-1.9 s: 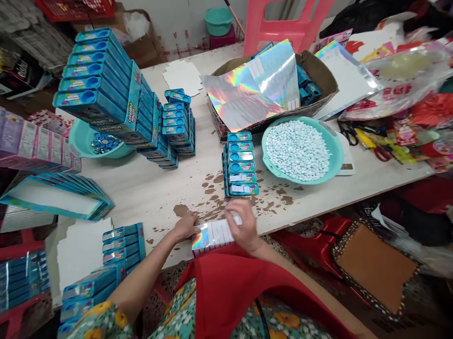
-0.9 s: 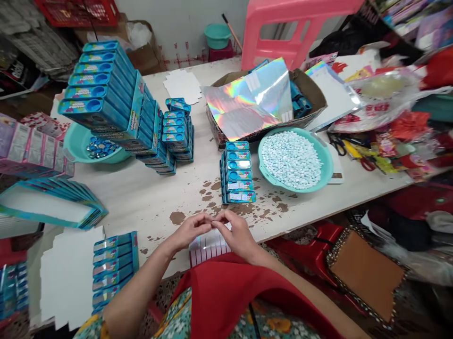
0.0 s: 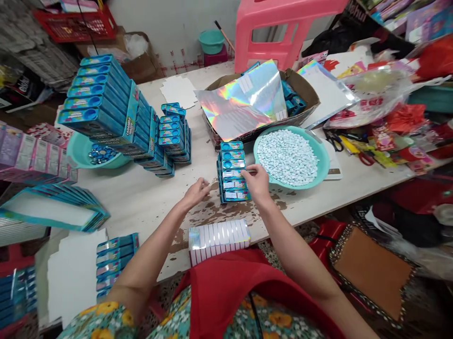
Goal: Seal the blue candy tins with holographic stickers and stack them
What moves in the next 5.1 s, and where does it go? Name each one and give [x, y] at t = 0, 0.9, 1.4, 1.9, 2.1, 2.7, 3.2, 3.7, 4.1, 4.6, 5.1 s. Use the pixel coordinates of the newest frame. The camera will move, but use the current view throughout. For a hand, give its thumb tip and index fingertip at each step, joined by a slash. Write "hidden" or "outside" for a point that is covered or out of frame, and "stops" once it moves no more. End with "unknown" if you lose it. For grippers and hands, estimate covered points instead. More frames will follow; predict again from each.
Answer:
holographic sticker: hidden [193, 235] [213, 199] [228, 164] [230, 164] [232, 164] [232, 164] [232, 164] hidden hidden hidden
holographic sticker: hidden hidden hidden hidden hidden hidden [188, 236] [213, 184] [227, 154] [233, 154] [233, 154]
left hand: [211, 192]/[209, 191] [191, 231]/[190, 228] [208, 201]/[210, 205] [224, 165]/[223, 164] [221, 174]/[218, 173] [190, 232]/[189, 230] [189, 230]/[188, 226] [210, 188]/[211, 191] [221, 156]/[222, 153] [220, 173]/[219, 168] [221, 233]/[220, 228]
right hand: [243, 172]/[247, 172] [197, 244]/[195, 241] [219, 198]/[220, 200] [237, 162]/[239, 161] [241, 161]/[245, 160] [198, 232]/[192, 225] [193, 243]/[192, 243] [221, 183]/[222, 186] [235, 151]/[235, 154] [247, 154]/[250, 153] [244, 236]/[246, 236]

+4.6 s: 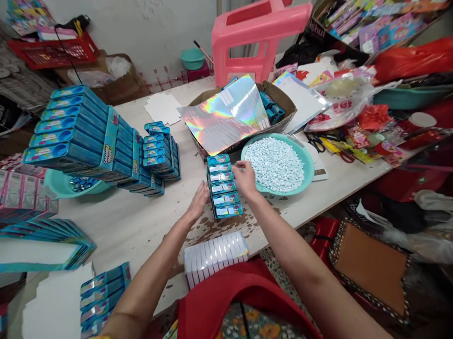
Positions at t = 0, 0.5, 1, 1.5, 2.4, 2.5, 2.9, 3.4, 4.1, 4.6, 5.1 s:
holographic sticker sheet: [216, 256] [221, 264] [241, 279] [236, 298] [223, 275] [222, 274] [214, 270] [208, 268] [211, 269] [208, 269] [211, 273]
left hand: [209, 191]/[208, 184] [217, 253]/[216, 247] [230, 291]/[217, 257] [222, 282]/[216, 290] [238, 257]/[238, 257] [233, 260]/[231, 258] [220, 252]/[216, 260] [194, 257]/[186, 267] [190, 261]/[190, 259] [175, 267]/[169, 280] [202, 260]/[199, 268]
right hand: [234, 169]/[237, 167] [241, 253]/[243, 252] [266, 276]/[257, 267] [255, 283]/[252, 273] [244, 253]/[245, 256] [244, 250]/[245, 254] [226, 251]/[227, 248] [221, 243]/[224, 245] [198, 258]/[201, 256] [197, 257]/[200, 258] [216, 258]/[216, 247]

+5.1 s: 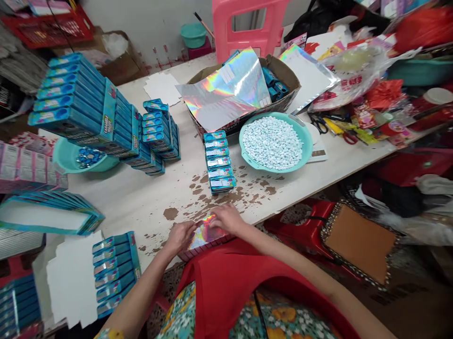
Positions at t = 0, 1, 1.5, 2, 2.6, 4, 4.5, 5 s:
holographic sticker sheet: [206, 236] [209, 234] [210, 234] [209, 229] [196, 228] [196, 228] [196, 228] [201, 228]
tray of blue candy tins: [219, 161] [219, 161] [219, 161] [219, 161] [219, 161] [205, 181] [131, 238] [132, 233]
holographic sticker: hidden hidden hidden [227, 215] [208, 136] hidden hidden hidden
left hand: [198, 226]/[196, 233] [223, 214]/[222, 219] [223, 214]/[223, 219] [222, 209]/[223, 211] [209, 138]/[205, 141] [192, 156]/[198, 152] [124, 224]/[120, 222] [212, 217]/[213, 211]
right hand: [211, 224]/[211, 215] [230, 215]/[226, 207] [231, 222]/[224, 212] [234, 217]/[234, 219] [213, 134]/[215, 138] unknown

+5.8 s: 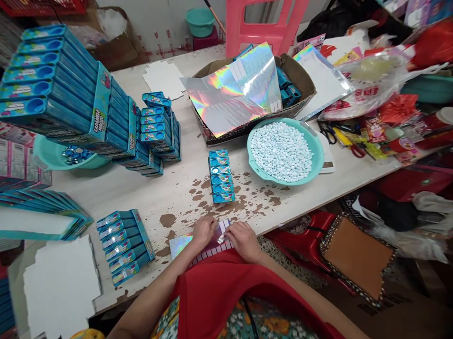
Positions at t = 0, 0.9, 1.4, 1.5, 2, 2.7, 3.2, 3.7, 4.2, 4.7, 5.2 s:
holographic sticker: [222, 237] [220, 198] [221, 197] [221, 195] [223, 198] [223, 198] [223, 198] [223, 198] hidden hidden hidden
holographic sticker: hidden hidden hidden hidden hidden hidden [217, 230] [222, 216] [218, 188] [222, 189] [222, 189]
left hand: [216, 221]/[217, 224] [216, 195]/[213, 195] [219, 204]/[213, 197] [218, 209]/[213, 206] [214, 238]/[213, 228] [213, 230]/[214, 235] [211, 228]/[213, 231] [221, 218]/[221, 225] [212, 188]/[212, 185] [209, 214]/[209, 216] [208, 232]/[205, 239]
right hand: [226, 232]/[226, 235] [226, 195]/[225, 197] [228, 192]/[232, 193] [230, 192]/[234, 191] [226, 230]/[228, 220] [225, 226]/[224, 217] [222, 236]/[219, 235] [227, 213]/[228, 216] [225, 185]/[227, 185] [237, 192]/[238, 190] [218, 232]/[213, 223]

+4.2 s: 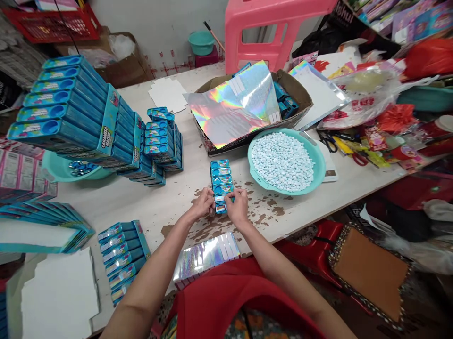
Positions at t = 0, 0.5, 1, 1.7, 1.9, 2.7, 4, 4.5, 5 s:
holographic sticker sheet: [206, 258] [206, 258] [205, 265] [203, 266] [204, 264] [206, 258] [200, 267] [205, 258] [205, 258]
holographic sticker: hidden hidden hidden [213, 242] [213, 244] [218, 190] [223, 190] [223, 190] hidden
holographic sticker: hidden hidden hidden hidden hidden hidden [207, 246] [213, 236] [218, 180]
left hand: [215, 199]/[214, 196] [212, 226]/[211, 228] [211, 245]/[208, 253] [209, 244]/[208, 250] [210, 242]/[209, 249] [213, 190]/[213, 187] [204, 244]/[204, 249] [212, 234]/[214, 232] [212, 180]/[212, 178]
right hand: [228, 196]/[229, 196] [239, 203]/[241, 201] [221, 245]/[216, 235] [218, 248]/[214, 244] [218, 248]/[218, 250] [225, 187]/[226, 189] [214, 252]/[206, 245] [217, 238]/[218, 240] [224, 178]/[225, 181]

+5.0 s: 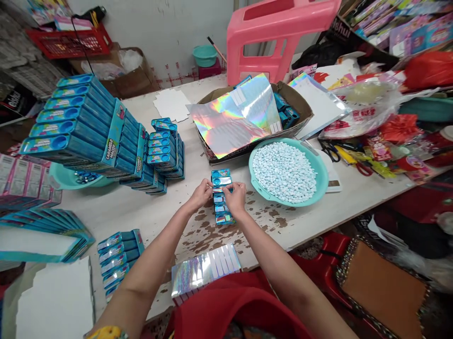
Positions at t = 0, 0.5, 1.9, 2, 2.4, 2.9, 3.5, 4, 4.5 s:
holographic sticker: hidden hidden [215, 226] [216, 207] [218, 179] [222, 181] stops
left hand: [213, 189]/[213, 187] [208, 227]/[205, 231] [213, 228]/[213, 235] [213, 208]/[214, 208] [212, 180]/[212, 177] [206, 236]/[204, 239] [193, 264]/[193, 266] [193, 258]/[195, 260] [196, 266]/[197, 264]
right hand: [225, 187]/[226, 190] [241, 199]/[243, 196] [219, 221]/[222, 225] [222, 203]/[223, 206] [225, 179]/[226, 180] [237, 200]/[239, 194] [206, 257]/[203, 254] [202, 266]/[196, 263] [203, 266]/[201, 260]

